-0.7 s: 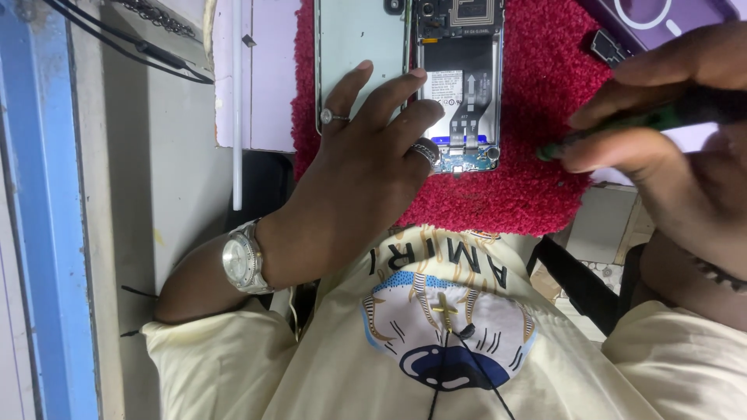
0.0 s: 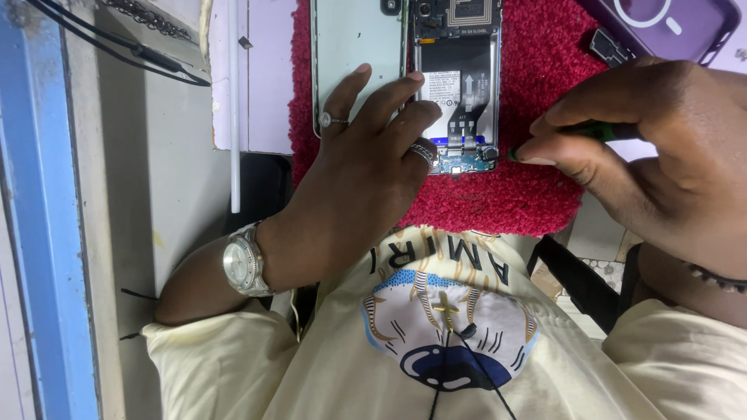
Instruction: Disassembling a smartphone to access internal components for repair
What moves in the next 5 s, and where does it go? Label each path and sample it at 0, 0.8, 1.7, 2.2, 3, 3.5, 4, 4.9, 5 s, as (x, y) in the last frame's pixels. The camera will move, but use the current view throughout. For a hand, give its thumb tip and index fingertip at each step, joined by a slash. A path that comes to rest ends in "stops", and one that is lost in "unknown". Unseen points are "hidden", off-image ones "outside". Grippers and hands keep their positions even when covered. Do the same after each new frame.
green and black screwdriver: (587, 131) (588, 128) (530, 166) (556, 156) (554, 148) (548, 155) (527, 156) (524, 158) (545, 156)
left hand: (414, 162)/(401, 175) (413, 167)/(402, 175) (413, 166)/(399, 177) (412, 163)/(400, 175) (411, 164)/(402, 175) (414, 164)/(414, 163) (411, 165)/(408, 170) (424, 170)/(419, 168) (429, 173)/(431, 167)
right hand: (525, 152)/(526, 138) (523, 147)/(527, 135) (537, 202)/(531, 164) (523, 191)/(549, 153) (544, 172)/(530, 121) (548, 159)/(531, 134) (536, 176)/(533, 138) (534, 175)/(528, 148) (537, 157)/(529, 139)

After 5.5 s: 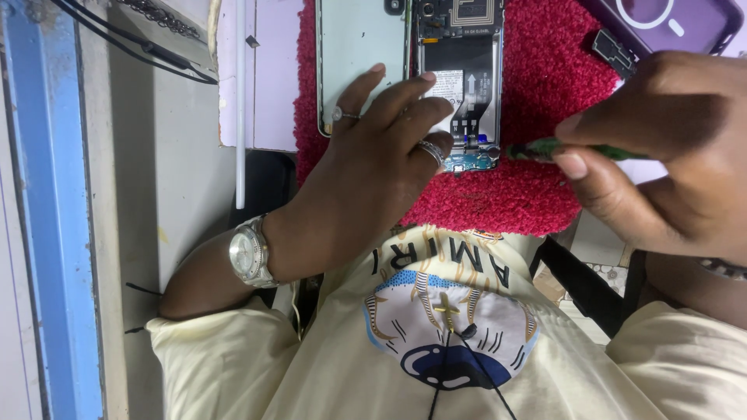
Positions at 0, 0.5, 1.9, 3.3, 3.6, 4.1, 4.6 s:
green and black screwdriver: (563, 149) (538, 45) (672, 167) (535, 239) stops
left hand: (434, 162)/(436, 152) (341, 72)/(358, 67) (338, 78)/(362, 48) (422, 167)/(415, 163) (424, 168)/(410, 169) (428, 162)/(421, 159) (441, 168)/(430, 161)
right hand: (565, 150)/(556, 127) (557, 43)/(595, 21) (564, 138)/(570, 143) (510, 224)/(516, 217) stops

